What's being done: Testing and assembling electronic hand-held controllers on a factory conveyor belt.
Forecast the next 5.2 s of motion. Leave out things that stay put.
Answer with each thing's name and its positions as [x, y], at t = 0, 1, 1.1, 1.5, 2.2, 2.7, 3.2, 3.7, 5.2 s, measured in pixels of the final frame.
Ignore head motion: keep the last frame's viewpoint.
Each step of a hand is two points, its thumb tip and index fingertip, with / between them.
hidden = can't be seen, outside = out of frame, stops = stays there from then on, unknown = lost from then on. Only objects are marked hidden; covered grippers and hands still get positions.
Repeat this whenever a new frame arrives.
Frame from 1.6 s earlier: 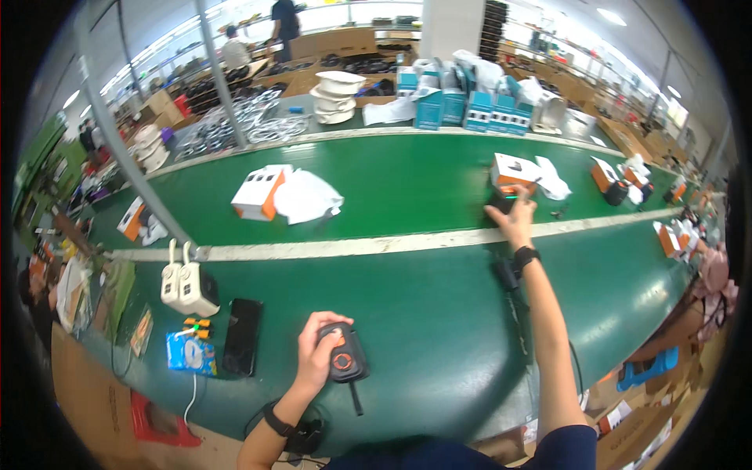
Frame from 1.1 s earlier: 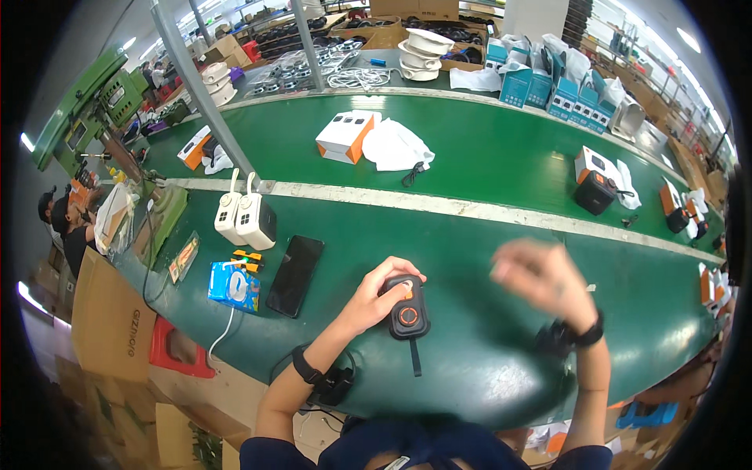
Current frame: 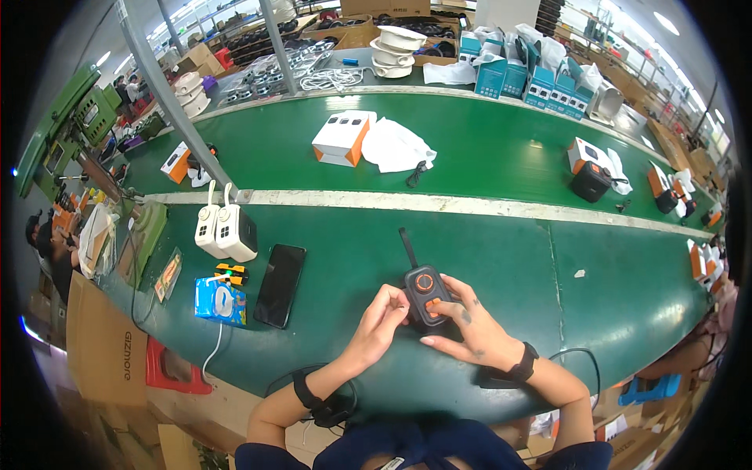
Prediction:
black portable speaker with orange buttons: [427, 296] [426, 301] [424, 305] [425, 305] [424, 305] [424, 306] [424, 306] [422, 309] [443, 281]
left hand: [404, 307]/[406, 305] [413, 313]/[399, 310] [412, 314]/[399, 311] [411, 315]/[399, 312] [410, 315]/[398, 312] [411, 315]/[397, 312] [411, 317]/[398, 310] [415, 321]/[396, 313] [315, 172]/[303, 163]
right hand: [427, 340]/[432, 307] [418, 343]/[431, 323] [417, 344]/[430, 325] [415, 344]/[431, 325] [414, 345]/[430, 325] [414, 345]/[431, 325] [415, 345]/[429, 325] [415, 351]/[427, 321] [434, 315]/[448, 283]

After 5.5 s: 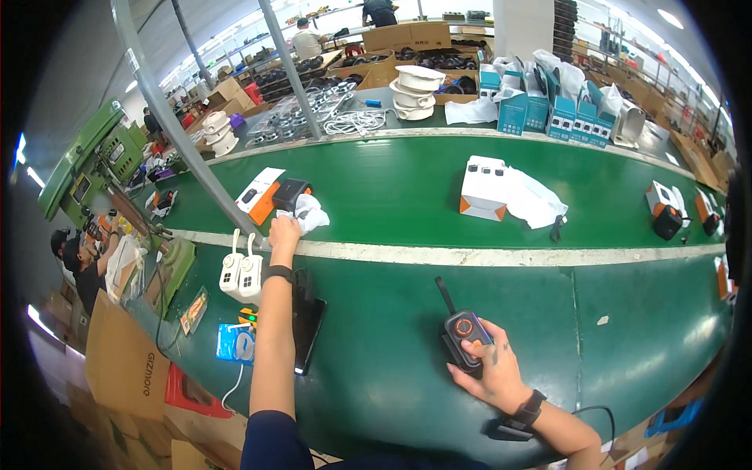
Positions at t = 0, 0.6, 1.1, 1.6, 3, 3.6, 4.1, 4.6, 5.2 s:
black portable speaker with orange buttons: [466, 341] [453, 343] [458, 338] [451, 339] [440, 362] [435, 371] stops
black portable speaker with orange buttons: [291, 195] [300, 188] [349, 203] [395, 343] [397, 367] [391, 374] [389, 375] stops
left hand: [296, 220]/[288, 219] [292, 175]/[295, 183] [298, 171]/[309, 181] [335, 338]/[350, 346] [402, 350]/[409, 333] [396, 357]/[400, 335] [393, 359]/[396, 338] [392, 360]/[394, 340] unknown
right hand: [453, 370]/[468, 342] [442, 370]/[455, 344] [445, 373]/[454, 341] [444, 373]/[452, 340] [433, 396]/[435, 379] [428, 403]/[434, 381] [426, 402]/[432, 380] stops

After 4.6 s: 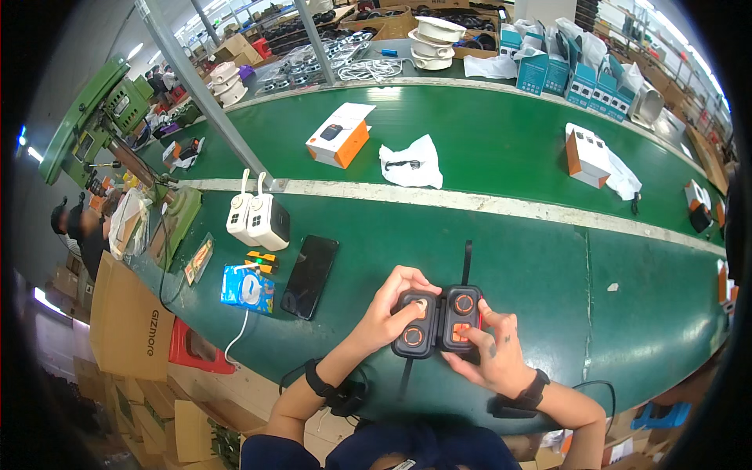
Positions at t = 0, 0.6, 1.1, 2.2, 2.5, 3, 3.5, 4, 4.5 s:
black portable speaker with orange buttons: [461, 318] [461, 318] [458, 317] [455, 318] [453, 318] [452, 317] [450, 317] [447, 316] [442, 315]
black portable speaker with orange buttons: [416, 323] [414, 322] [412, 322] [409, 323] [406, 323] [404, 322] [402, 321] stops
right hand: [450, 354]/[461, 327] [449, 354]/[460, 327] [447, 353]/[457, 326] [446, 353]/[454, 326] [443, 353]/[459, 327] [442, 352]/[461, 324] [438, 353]/[452, 333] [436, 352]/[447, 333] [433, 352]/[437, 333]

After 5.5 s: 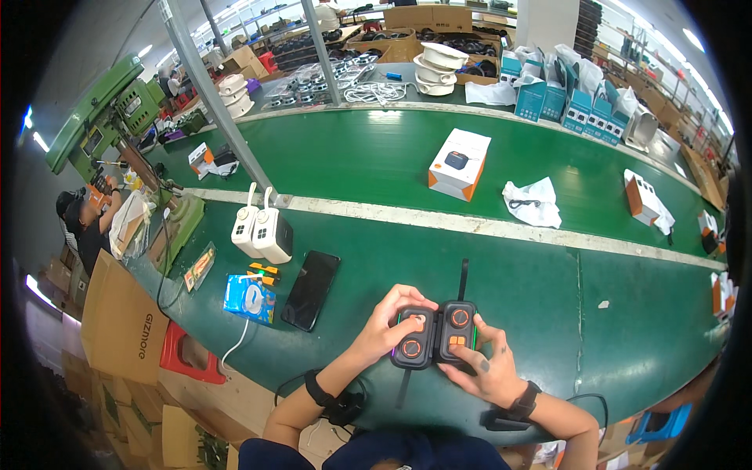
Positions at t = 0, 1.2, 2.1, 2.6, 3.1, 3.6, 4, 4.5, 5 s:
black portable speaker with orange buttons: [457, 331] [428, 323] [414, 315] [411, 312] [409, 309] [409, 308] [405, 307] [400, 309] [400, 275]
black portable speaker with orange buttons: [414, 336] hidden [383, 322] [380, 320] [379, 319] [380, 318] [377, 316] [374, 316] [356, 311]
right hand: [446, 367]/[452, 347] [435, 362]/[438, 343] [425, 361]/[428, 340] [422, 359]/[426, 338] [421, 357]/[424, 337] [420, 355]/[424, 336] [418, 354]/[422, 335] [417, 355]/[421, 330] [434, 314]/[441, 279]

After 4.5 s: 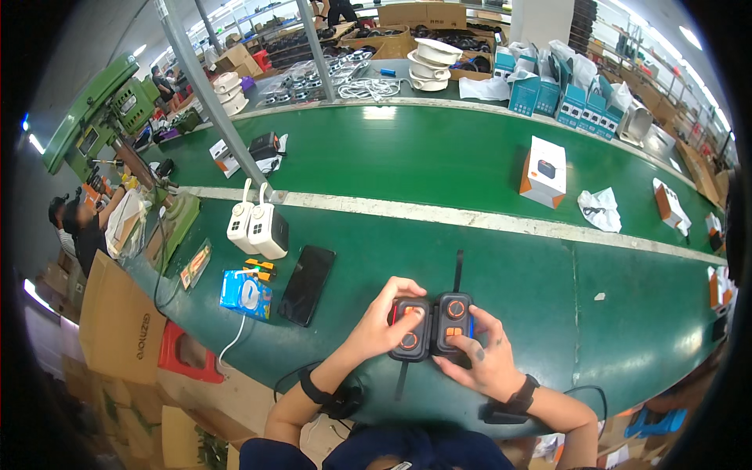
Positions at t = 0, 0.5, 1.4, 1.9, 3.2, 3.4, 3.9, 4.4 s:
black portable speaker with orange buttons: [454, 323] [462, 295] [551, 186] [586, 196] stops
black portable speaker with orange buttons: [410, 328] [387, 328] [350, 297] [347, 248] [476, 162] stops
black portable speaker with orange buttons: [264, 146] [264, 146] [264, 146] [264, 146] [264, 146] [264, 146] [297, 135] [314, 145]
left hand: [418, 315]/[418, 292] [378, 347]/[401, 292] [399, 321]/[383, 295] [374, 271]/[376, 226] [336, 188]/[331, 165] [326, 183]/[330, 159] [329, 157]/[330, 154] [310, 118]/[313, 118]
right hand: [442, 361]/[448, 336] [459, 319]/[467, 282] [551, 208]/[555, 185] [474, 273]/[476, 250] [439, 256]/[447, 227] [439, 260]/[445, 233] [439, 261]/[445, 235] [431, 266]/[441, 230]

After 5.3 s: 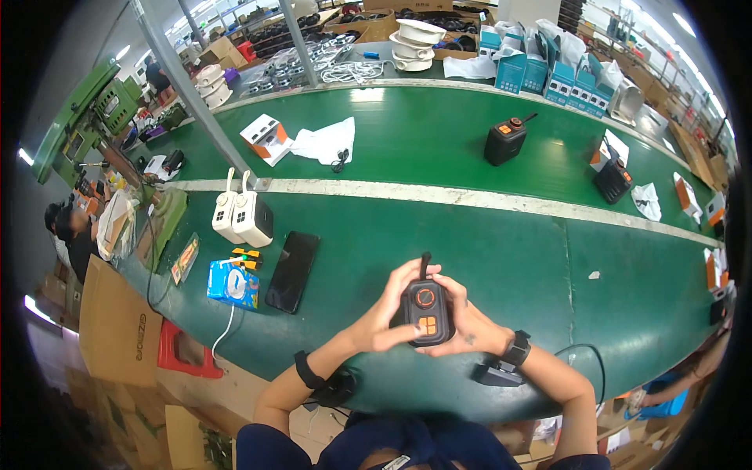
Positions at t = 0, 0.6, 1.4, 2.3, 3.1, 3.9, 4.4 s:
left hand: [422, 327]/[421, 257] [416, 332]/[425, 269] [419, 332]/[434, 283] stops
right hand: [424, 354]/[433, 280] [423, 352]/[418, 326] [422, 351]/[423, 321] [419, 353]/[424, 322] [418, 351]/[424, 311] [420, 352]/[438, 293] [420, 352]/[430, 322]

